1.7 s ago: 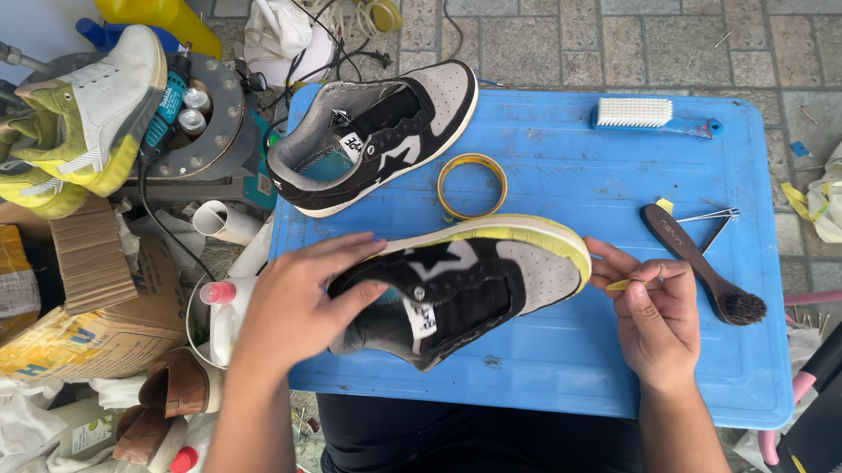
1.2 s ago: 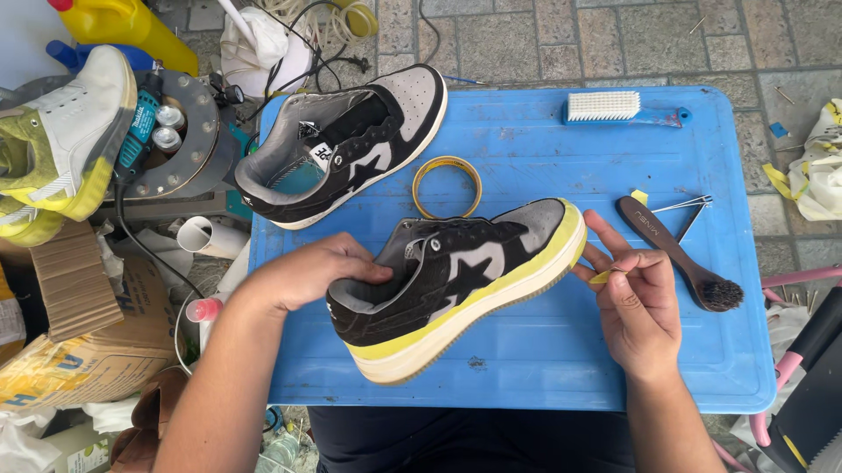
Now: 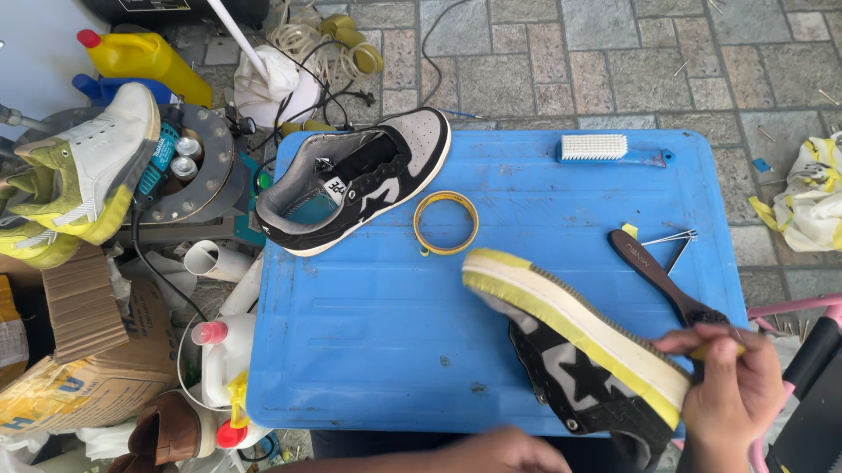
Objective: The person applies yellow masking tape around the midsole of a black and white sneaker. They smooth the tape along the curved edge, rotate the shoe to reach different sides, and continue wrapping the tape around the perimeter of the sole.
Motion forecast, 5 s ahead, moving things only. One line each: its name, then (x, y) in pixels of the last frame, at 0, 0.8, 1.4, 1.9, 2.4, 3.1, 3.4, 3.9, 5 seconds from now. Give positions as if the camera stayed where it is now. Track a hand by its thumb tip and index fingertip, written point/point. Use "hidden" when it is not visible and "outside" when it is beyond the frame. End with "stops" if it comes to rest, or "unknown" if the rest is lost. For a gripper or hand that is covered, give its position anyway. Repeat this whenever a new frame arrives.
black and white sneaker with yellow-taped sole: (585, 364) (541, 326) (528, 332) (522, 329) (495, 334) (501, 341) (501, 341) (501, 341) (489, 345)
roll of yellow masking tape: (446, 222) (446, 222) (446, 222) (446, 222) (504, 205) (516, 224) (502, 231) (470, 235) (471, 277)
small scrap of yellow tape: (704, 351) (625, 231) (583, 250) (565, 251) (542, 251) hidden hidden hidden hidden
left hand: (566, 467)/(567, 470) (425, 289)/(425, 284) (391, 274)/(418, 273) (419, 362)/(428, 261) (398, 347)/(407, 253) (481, 263)/(474, 243) (444, 263)/(441, 252) (400, 273)/(404, 260) (396, 289)/(396, 262)
right hand: (722, 337)/(699, 342) (635, 213)/(622, 230) (589, 236)/(572, 243) (523, 258)/(494, 221) (526, 240)/(524, 224) (525, 270)/(526, 254) (516, 277)/(515, 263) (480, 274)/(482, 211) (492, 283)/(476, 234)

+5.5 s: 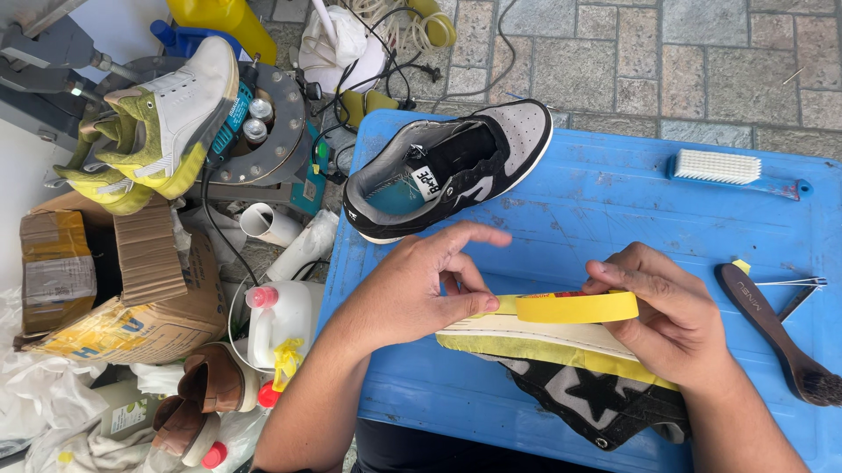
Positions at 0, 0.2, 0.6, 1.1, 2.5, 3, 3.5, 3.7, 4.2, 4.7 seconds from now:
left hand: (492, 306)/(504, 238) (493, 309)/(507, 219) (493, 308)/(508, 230) (496, 312)/(513, 237) (492, 315)/(517, 242) (484, 322)/(517, 259) (494, 312)/(517, 258) (492, 317)/(519, 256) (491, 319)/(524, 269) (499, 313)/(523, 264)
right hand: (601, 320)/(595, 271) (603, 322)/(592, 275) (601, 320)/(591, 274) (604, 320)/(591, 272) (600, 315)/(588, 270) (597, 313)/(586, 262) (598, 307)/(589, 250) (597, 308)/(588, 252) (579, 312)/(573, 237) (575, 317)/(582, 238)

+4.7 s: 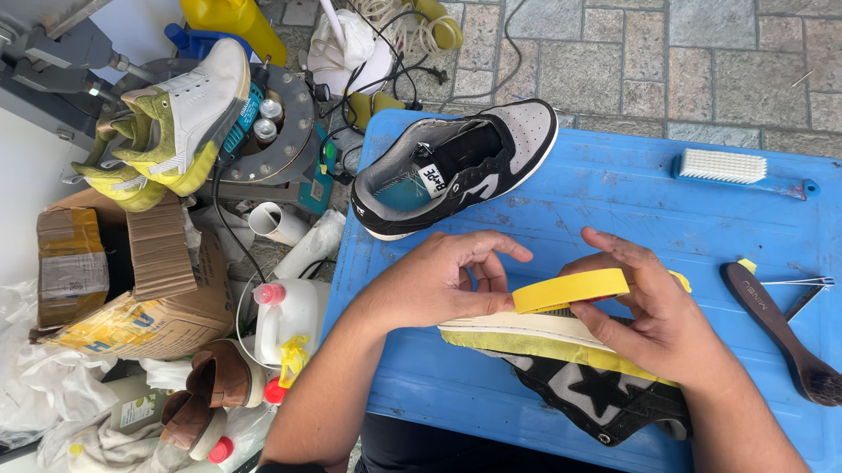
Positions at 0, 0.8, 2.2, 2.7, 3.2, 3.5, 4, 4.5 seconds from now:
roll of yellow masking tape: (570, 290) (566, 287) (580, 290) (584, 295) (584, 299) stops
left hand: (504, 309)/(528, 261) (509, 311)/(531, 261) (507, 305)/(533, 265) (492, 309)/(525, 266) (491, 315)/(522, 277) (515, 308)/(532, 272) (518, 310)/(538, 274) (522, 316)/(538, 284)
right hand: (579, 314)/(587, 236) (597, 313)/(587, 288) (626, 304)/(604, 283) (628, 307)/(605, 287) (628, 312)/(604, 288) (631, 310)/(604, 291) (631, 308)/(609, 284) (633, 311)/(613, 284)

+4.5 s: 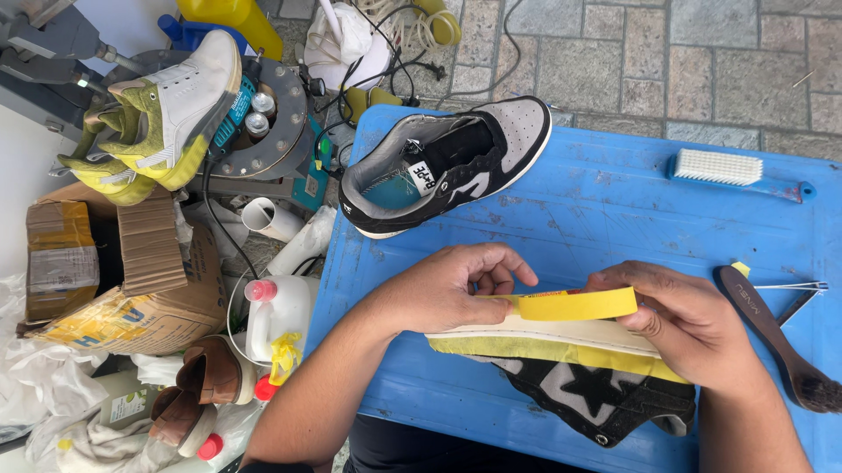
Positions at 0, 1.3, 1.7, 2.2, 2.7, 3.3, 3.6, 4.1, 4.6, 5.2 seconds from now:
left hand: (511, 316)/(528, 283) (513, 310)/(536, 275) (514, 316)/(541, 282) (517, 318)/(544, 282) (522, 315)/(542, 284) (522, 308)/(539, 280) (524, 310)/(541, 283) (523, 312)/(545, 285) (523, 313)/(543, 279) (475, 313)/(502, 273)
right hand: (624, 312)/(604, 284) (623, 326)/(604, 291) (626, 329)/(608, 292) (626, 329)/(611, 292) (629, 325)/(612, 290) (630, 321)/(609, 286) (636, 321)/(615, 277) stops

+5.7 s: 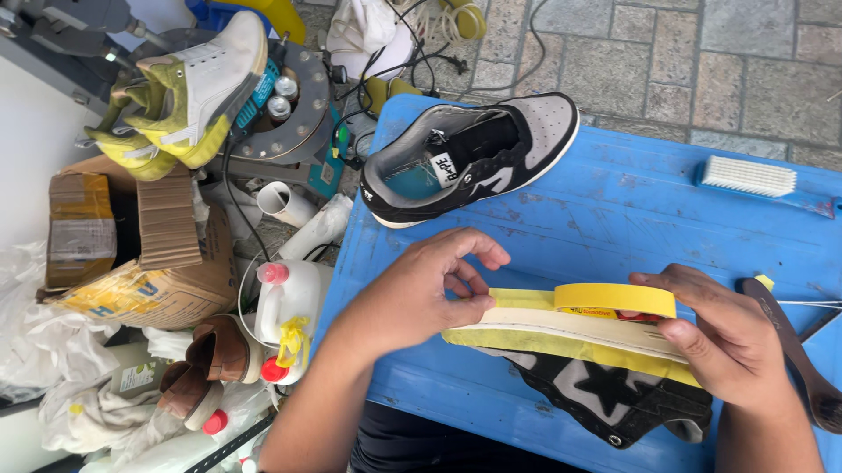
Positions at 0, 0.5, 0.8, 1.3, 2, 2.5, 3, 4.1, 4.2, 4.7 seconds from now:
left hand: (484, 307)/(497, 267) (491, 300)/(487, 289) (478, 316)/(480, 297) (546, 293)/(543, 280) (555, 308)/(550, 280) (553, 304)/(548, 276) (550, 303)/(549, 274) (549, 307)/(547, 272) (548, 308)/(547, 271) (553, 311)/(571, 275)
right hand: (664, 324)/(641, 281) (667, 325)/(640, 284) (667, 319)/(639, 281) (670, 319)/(638, 282) (666, 326)/(647, 275) (658, 320)/(648, 272) (655, 326)/(658, 278) (664, 326)/(669, 284) stops

